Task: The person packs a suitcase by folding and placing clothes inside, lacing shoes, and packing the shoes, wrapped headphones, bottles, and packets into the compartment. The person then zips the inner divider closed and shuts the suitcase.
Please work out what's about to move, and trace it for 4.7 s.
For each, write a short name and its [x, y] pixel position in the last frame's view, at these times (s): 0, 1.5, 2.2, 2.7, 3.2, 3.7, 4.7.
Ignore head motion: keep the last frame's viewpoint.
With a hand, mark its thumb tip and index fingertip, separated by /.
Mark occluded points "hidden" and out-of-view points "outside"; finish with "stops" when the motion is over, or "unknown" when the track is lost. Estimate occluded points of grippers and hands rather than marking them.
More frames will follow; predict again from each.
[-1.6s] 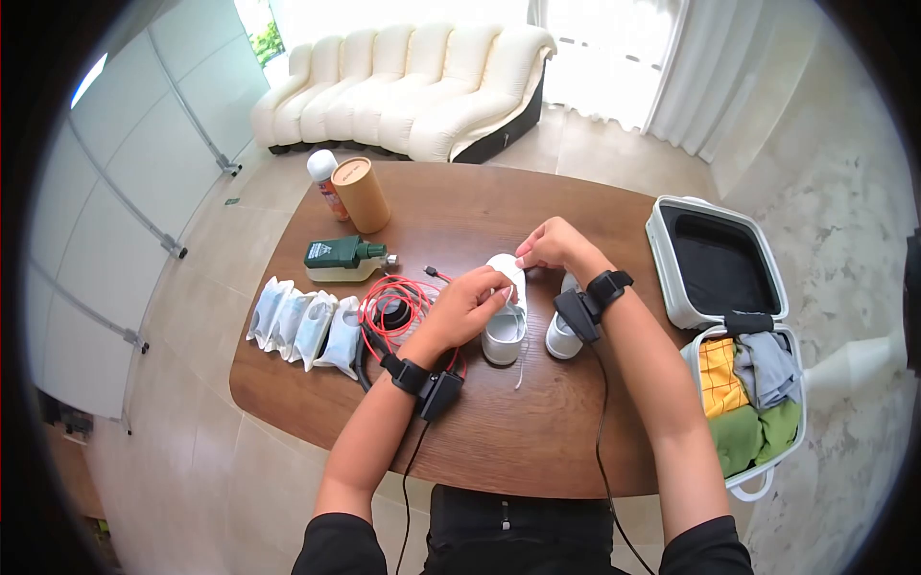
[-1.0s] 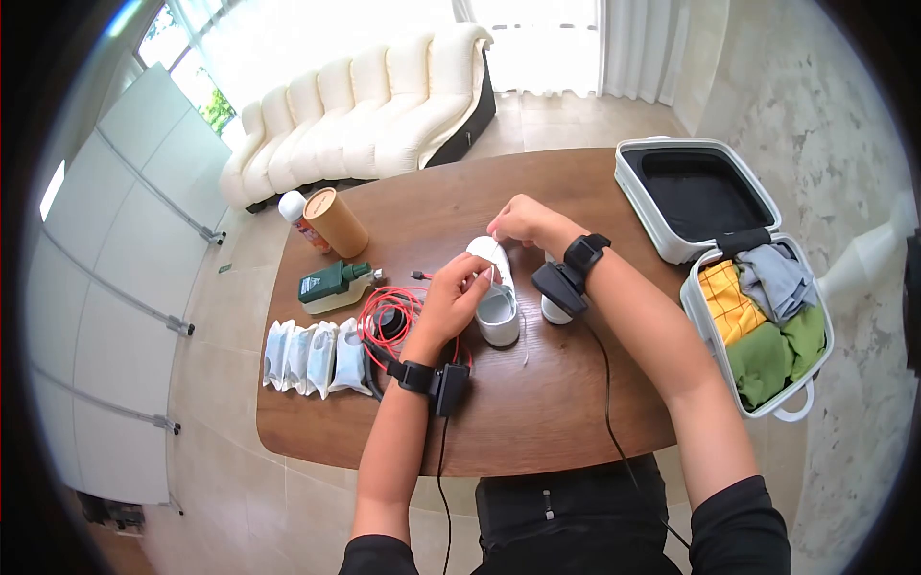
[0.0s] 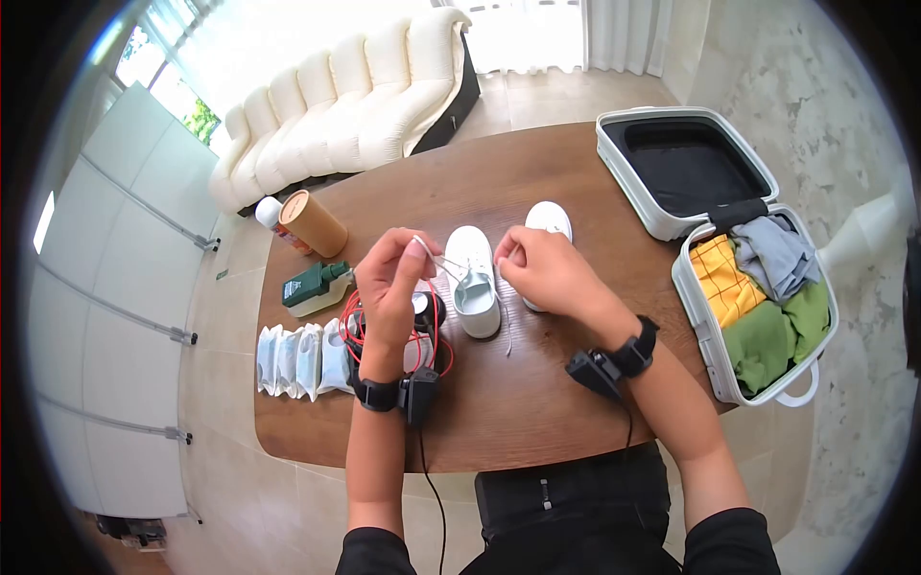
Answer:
white canvas sneaker: [472, 280] [477, 257] [458, 267] [462, 277] [449, 277] [439, 263] [472, 288]
left hand: [416, 243]/[432, 250] [277, 211]/[307, 206] [246, 208]/[267, 224] [346, 233]/[339, 244] [373, 233]/[364, 236] [516, 318]/[522, 293] [468, 292]/[455, 261]
right hand: [503, 262]/[505, 256] [526, 332]/[520, 325] [506, 339]/[503, 332] [519, 329]/[522, 348] [521, 280]/[532, 289] [470, 193]/[486, 220] [466, 246]/[461, 245]

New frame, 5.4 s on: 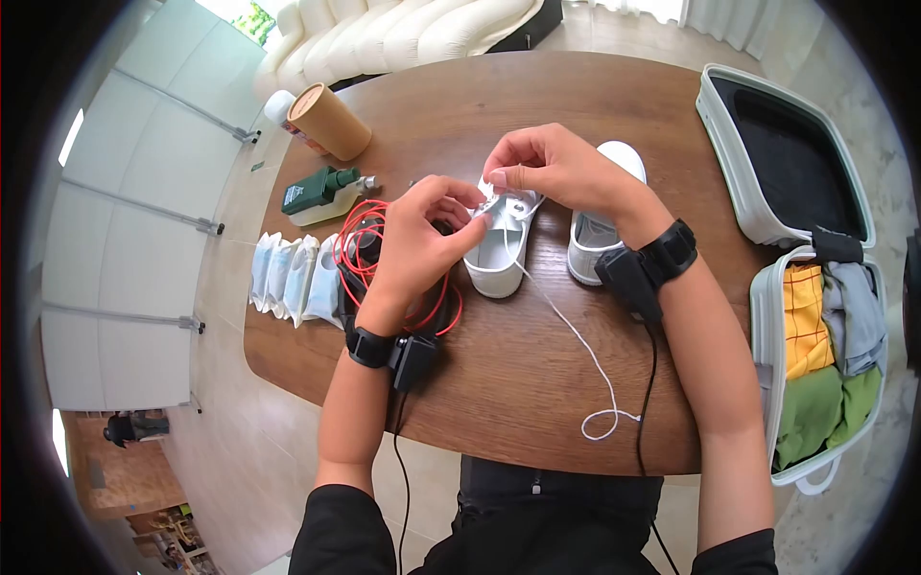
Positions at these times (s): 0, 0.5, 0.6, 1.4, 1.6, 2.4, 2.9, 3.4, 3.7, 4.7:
white canvas sneaker: [502, 240] [499, 234] [500, 232] [490, 241] [492, 254] [516, 291] stops
left hand: [485, 220]/[476, 200] [480, 212]/[472, 204] [483, 210]/[473, 204] [486, 220]/[479, 212] [487, 231]/[483, 219] [501, 273]/[501, 256] [501, 268]/[505, 253] [503, 269]/[504, 258] [503, 265]/[504, 251] [500, 264]/[504, 249]
right hand: [493, 184]/[490, 185] [496, 176]/[496, 176] [493, 173]/[496, 172] [501, 173]/[502, 161] [494, 189]/[494, 182] [532, 239]/[531, 232] [528, 245]/[525, 238] [529, 254]/[525, 243] [534, 247]/[525, 237] [527, 247]/[522, 238]

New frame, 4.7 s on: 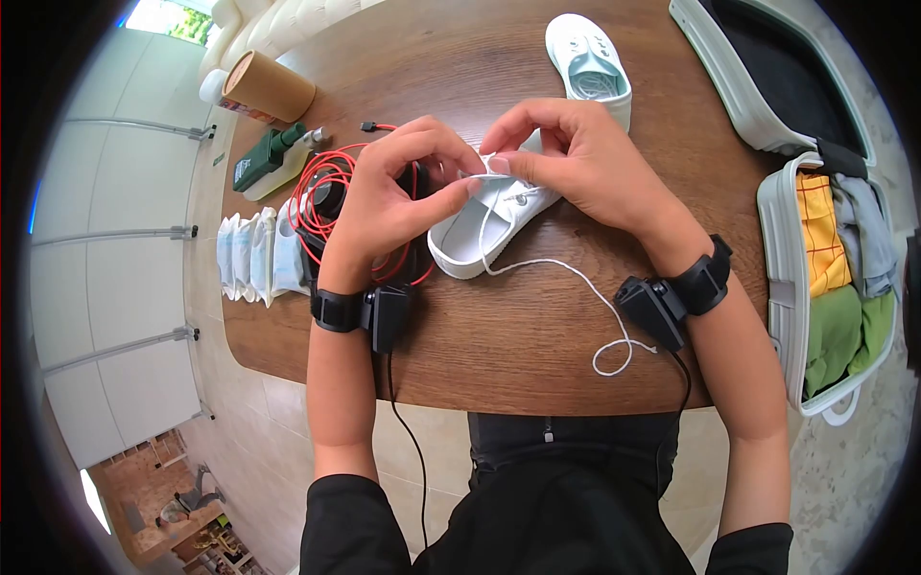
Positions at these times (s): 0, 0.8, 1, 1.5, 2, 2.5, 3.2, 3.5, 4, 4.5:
white canvas sneaker: [494, 213] [489, 216] [498, 216] [507, 218] [504, 216] [504, 219] [507, 209] [535, 208] [530, 218] [526, 217]
left hand: [470, 188]/[472, 170] [471, 190]/[482, 172] [469, 187]/[482, 178] [477, 192]/[495, 187] [475, 190]/[498, 180] [473, 204]/[507, 199] [465, 184]/[471, 172] [443, 138]/[434, 116] [435, 100]/[418, 83] [360, 67]/[349, 62]
right hand: [498, 162]/[490, 154] [507, 165]/[498, 164] [507, 159]/[499, 156] [508, 169]/[501, 167] [507, 170]/[502, 161] [508, 173]/[506, 163] [513, 142]/[510, 152] [535, 128]/[524, 138] [522, 157]/[504, 150] [514, 169]/[498, 133]

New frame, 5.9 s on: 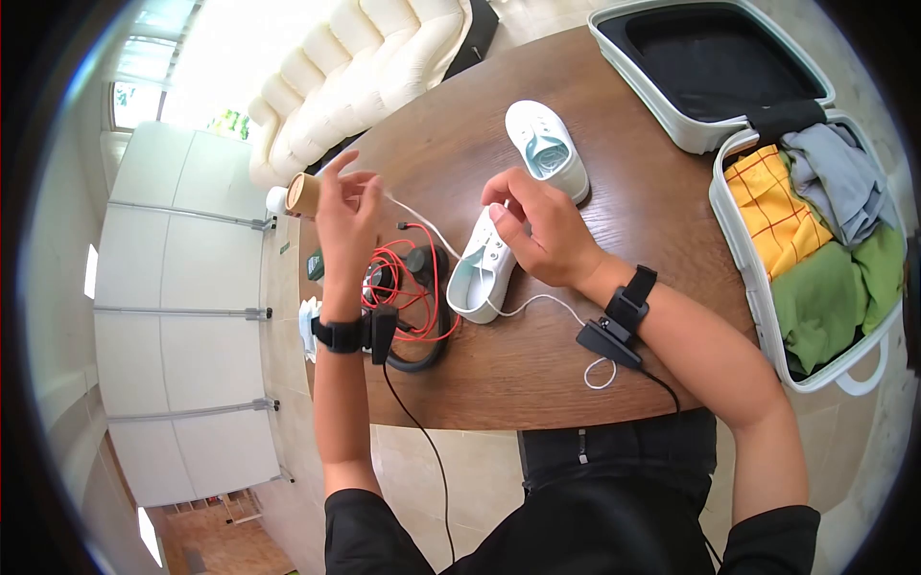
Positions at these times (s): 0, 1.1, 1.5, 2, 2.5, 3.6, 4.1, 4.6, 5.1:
left hand: [380, 181]/[362, 161] [444, 360]/[427, 355] [323, 276]/[346, 304] [417, 125]/[420, 153] [381, 126]/[391, 150] [483, 273]/[474, 265] [485, 271]/[480, 264] [485, 270]/[483, 255] [487, 268]/[487, 263]
right hand: [493, 211]/[494, 205] [504, 197]/[511, 220] [494, 210]/[499, 225] [484, 232]/[489, 243] [486, 225]/[490, 235] [483, 233]/[487, 232] [500, 249]/[493, 245] [498, 263]/[494, 255] [496, 260]/[491, 254]

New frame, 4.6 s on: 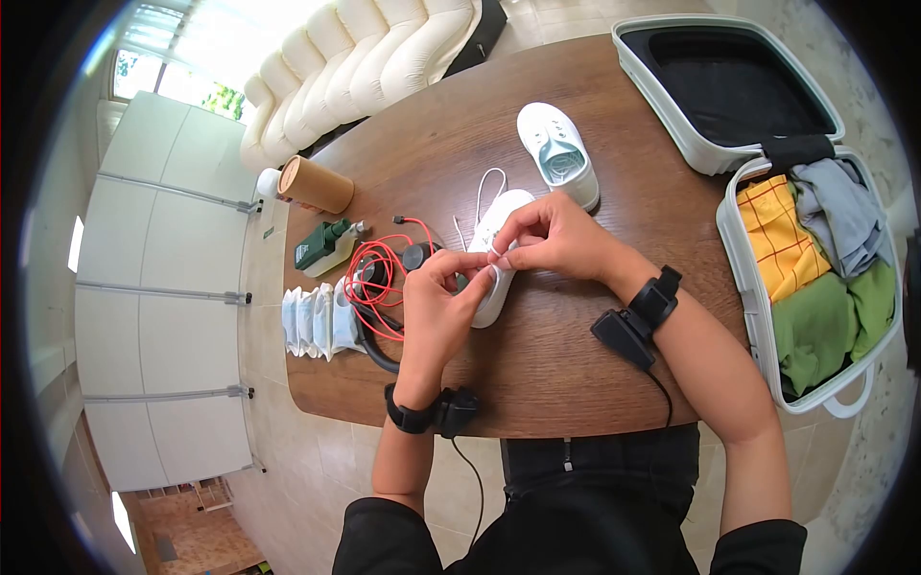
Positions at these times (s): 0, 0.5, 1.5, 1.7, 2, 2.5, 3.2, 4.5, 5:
left hand: [489, 274]/[487, 258] [491, 271]/[491, 266] [247, 330]/[248, 313] [182, 419]/[187, 402] [153, 491]/[142, 472] [220, 197]/[225, 150] [466, 248]/[451, 266] [351, 192]/[355, 173] [318, 202]/[344, 180]
right hand: [505, 268]/[500, 259] [502, 265]/[497, 257] [494, 236]/[503, 242] [499, 234]/[505, 244] [499, 228]/[509, 242] [496, 228]/[519, 246] unknown

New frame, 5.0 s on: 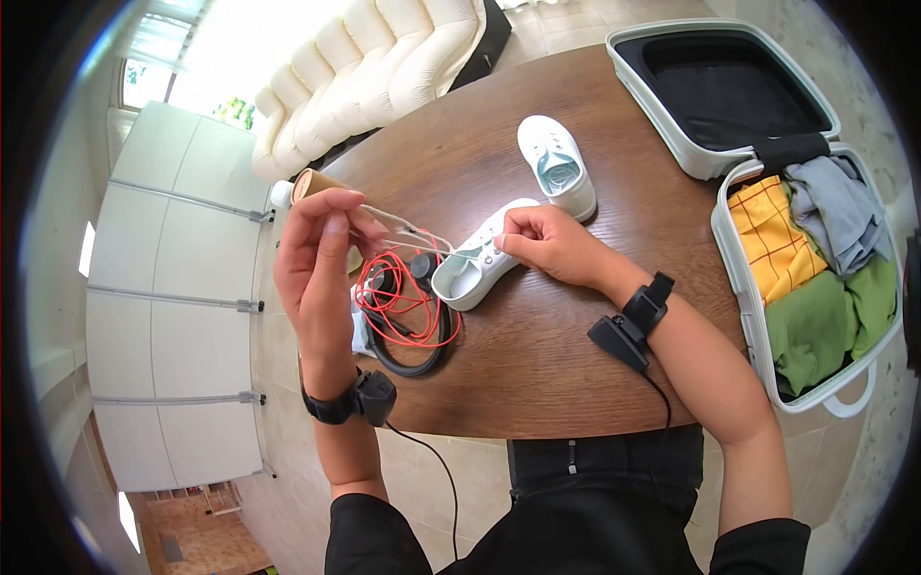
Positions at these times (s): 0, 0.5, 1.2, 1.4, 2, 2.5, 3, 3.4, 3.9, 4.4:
white canvas sneaker: [484, 257] [483, 258] [483, 257] [485, 258] [483, 258] [483, 261] [484, 259] [412, 200] [402, 206] [402, 206]
white canvas sneaker: [557, 168] [557, 168] [557, 168] [557, 168] [557, 168] [557, 168] [557, 168] [557, 168] [571, 175] [571, 181]
left hand: [331, 215]/[353, 196] [309, 214]/[317, 180] [465, 278]/[455, 272] [472, 274]/[463, 267] [441, 253]/[440, 277] [423, 246]/[418, 274] [402, 234]/[402, 263] [387, 202]/[394, 220] [530, 215]/[526, 210] [551, 215]/[547, 207]

